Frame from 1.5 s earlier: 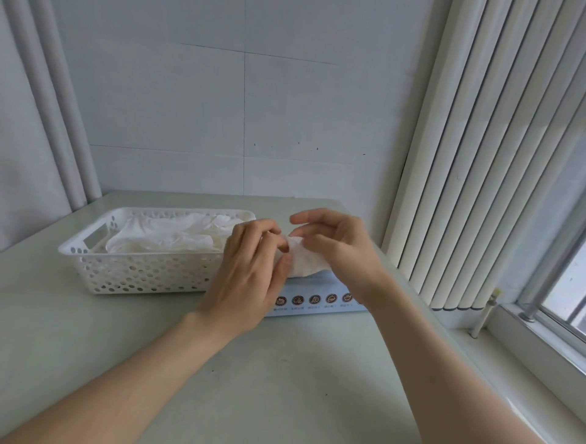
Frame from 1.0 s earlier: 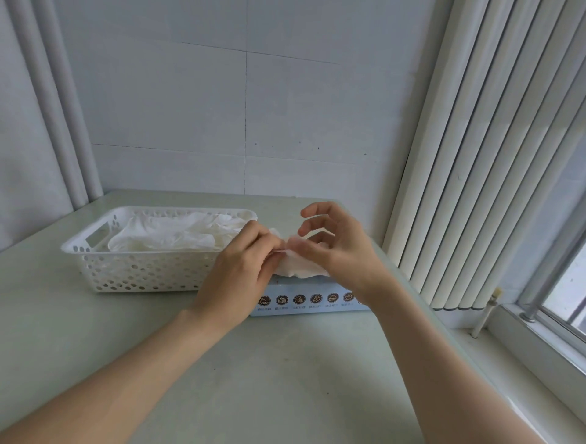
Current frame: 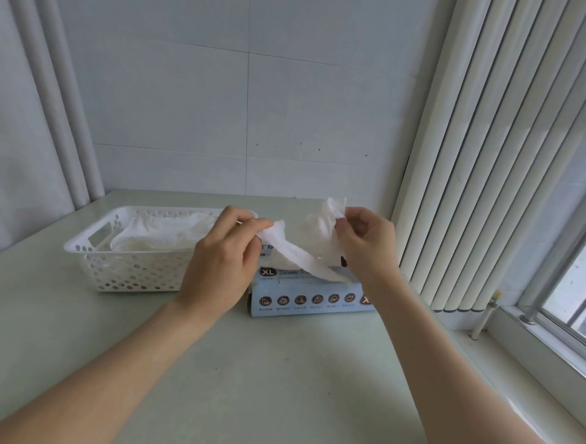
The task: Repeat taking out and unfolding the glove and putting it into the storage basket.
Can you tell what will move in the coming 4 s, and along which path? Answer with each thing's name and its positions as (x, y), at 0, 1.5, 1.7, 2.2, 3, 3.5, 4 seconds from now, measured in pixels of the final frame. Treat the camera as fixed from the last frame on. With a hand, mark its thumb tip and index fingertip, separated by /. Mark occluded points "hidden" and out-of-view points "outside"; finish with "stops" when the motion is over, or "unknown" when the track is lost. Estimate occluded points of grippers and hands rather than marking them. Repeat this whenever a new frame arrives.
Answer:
white disposable glove: (309, 247) (236, 233) (227, 218) (200, 201) (179, 228) (180, 232) (174, 232)
left hand: (248, 231)/(264, 220) (214, 183)/(218, 195) (195, 171)/(198, 190) (166, 163)/(170, 176) (174, 231)/(186, 222) (184, 236)/(194, 233) (171, 228)/(157, 253)
right hand: (343, 223)/(336, 219) (292, 229)/(282, 229) (301, 201)/(287, 199) (264, 178)/(257, 183) (229, 220)/(211, 224) (213, 237)/(210, 230) (220, 243)/(219, 245)

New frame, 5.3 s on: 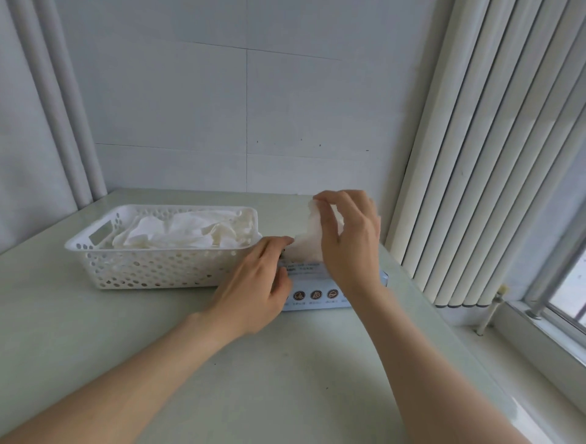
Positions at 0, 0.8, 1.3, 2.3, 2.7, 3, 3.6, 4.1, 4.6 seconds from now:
white disposable glove: (311, 238) (266, 243) (282, 260) (179, 203) (141, 218) (182, 227) stops
white disposable glove: hidden hidden hidden (330, 241) (330, 241) (330, 241) (330, 241) (302, 248) (312, 211)
left hand: (282, 266)/(292, 238) (254, 224)/(259, 226) (273, 235)/(264, 231) (165, 165)/(163, 194) (138, 186)/(137, 192) (150, 201)/(158, 187) (192, 207)/(194, 223) (290, 266)/(295, 259) (291, 248)/(286, 227)
right hand: (326, 202)/(318, 199) (285, 239)/(281, 217) (308, 222)/(297, 222) (260, 170)/(261, 173) (244, 194)/(242, 176) (225, 216)/(205, 208) (252, 219)/(236, 212) (320, 241)/(313, 244) (333, 186)/(319, 198)

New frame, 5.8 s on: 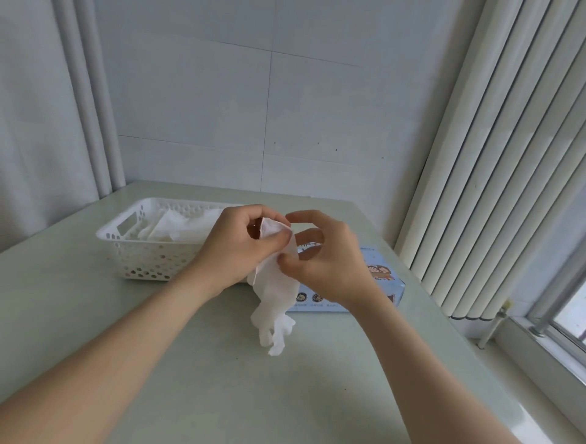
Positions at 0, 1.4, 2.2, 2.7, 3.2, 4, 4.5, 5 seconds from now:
white disposable glove: (275, 279) (279, 255) (210, 213) (189, 224) (220, 226) stops
left hand: (287, 233)/(289, 227) (257, 194)/(255, 206) (186, 175)/(177, 185) (188, 221)/(202, 225) (209, 208)/(211, 216) (302, 268)/(312, 249) (301, 271)/(309, 258) (313, 240)/(305, 248)
right hand: (285, 255)/(287, 220) (320, 254)/(324, 260) (262, 194)/(261, 193) (230, 222)/(223, 217) (288, 218)/(270, 216) (332, 253)/(325, 260) (392, 197)/(380, 199) (374, 206)/(365, 214)

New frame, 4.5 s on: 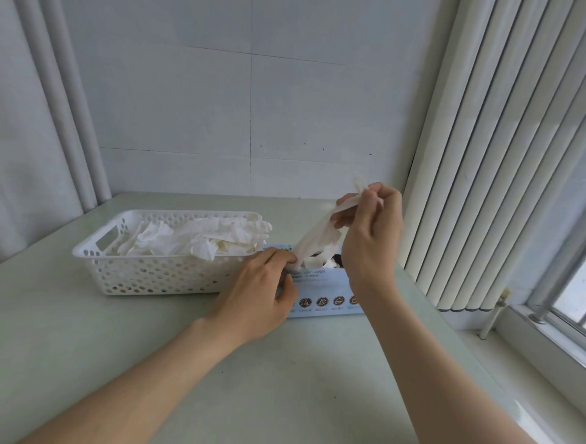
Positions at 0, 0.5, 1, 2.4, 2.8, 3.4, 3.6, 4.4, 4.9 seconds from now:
white disposable glove: (322, 233) (314, 236) (279, 247) (244, 239) (242, 214) (216, 223) (205, 237) (181, 238) (190, 241)
left hand: (287, 276)/(295, 262) (295, 244)/(287, 252) (261, 225)/(257, 213) (207, 182)/(213, 198) (198, 159)/(201, 176) (160, 190)/(151, 195) (147, 205)/(134, 197) (164, 254)/(199, 229) (211, 225)/(209, 233)
right hand: (373, 195)/(361, 198) (356, 205)/(347, 213) (268, 268)/(277, 253) (280, 256)/(297, 265) (285, 206)/(295, 228) (242, 199)/(255, 207) (238, 213)/(240, 195) (182, 243)/(180, 240) (216, 244)/(239, 261)

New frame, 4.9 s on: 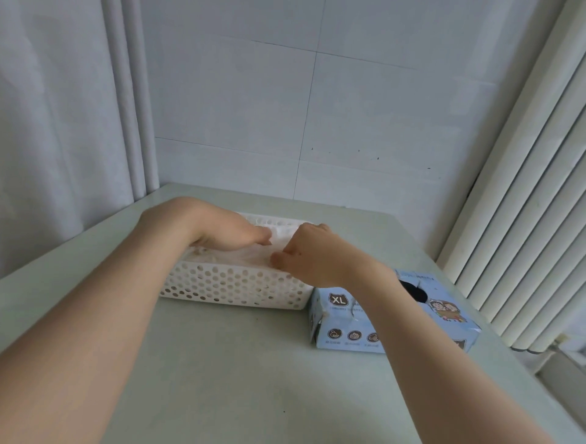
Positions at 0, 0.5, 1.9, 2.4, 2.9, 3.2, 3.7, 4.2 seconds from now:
white disposable glove: (256, 254) (270, 252) (306, 268) (306, 268) (306, 268) (306, 268) (306, 268) hidden
white disposable glove: hidden hidden (381, 281) (422, 252) (406, 259) (396, 269) (372, 263) (322, 216)
left hand: (274, 235)/(265, 241) (255, 267)/(278, 250) (367, 290)/(347, 288) (380, 289)/(353, 277) (389, 222)/(396, 230) (386, 231)/(375, 227) (344, 187)/(328, 220) (286, 155)/(268, 182)
right hand: (278, 256)/(302, 280) (286, 249)/(295, 264) (395, 265)/(392, 275) (462, 207)/(450, 211) (421, 221)/(410, 222) (411, 214)/(385, 226) (369, 248)/(365, 245) (348, 195)/(353, 214)

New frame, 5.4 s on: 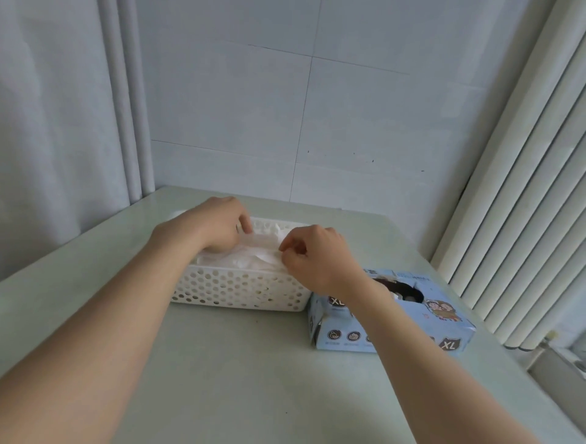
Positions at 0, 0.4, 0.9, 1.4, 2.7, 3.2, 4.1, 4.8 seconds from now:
white disposable glove: hidden hidden hidden (383, 278) (377, 265) (350, 239) (362, 247) (362, 264)
left hand: (225, 233)/(249, 232) (276, 215)/(280, 208) (380, 313)/(348, 266) (378, 313)/(346, 275) (360, 240)/(364, 237) (333, 203)/(333, 199) (333, 229)/(361, 206) (388, 229)/(368, 229)
right hand: (293, 250)/(280, 255) (345, 236)/(326, 234) (376, 291)/(412, 289) (383, 257)/(380, 264) (413, 219)/(407, 228) (373, 269)/(362, 241) (393, 243)/(376, 224) (397, 217)/(374, 246)

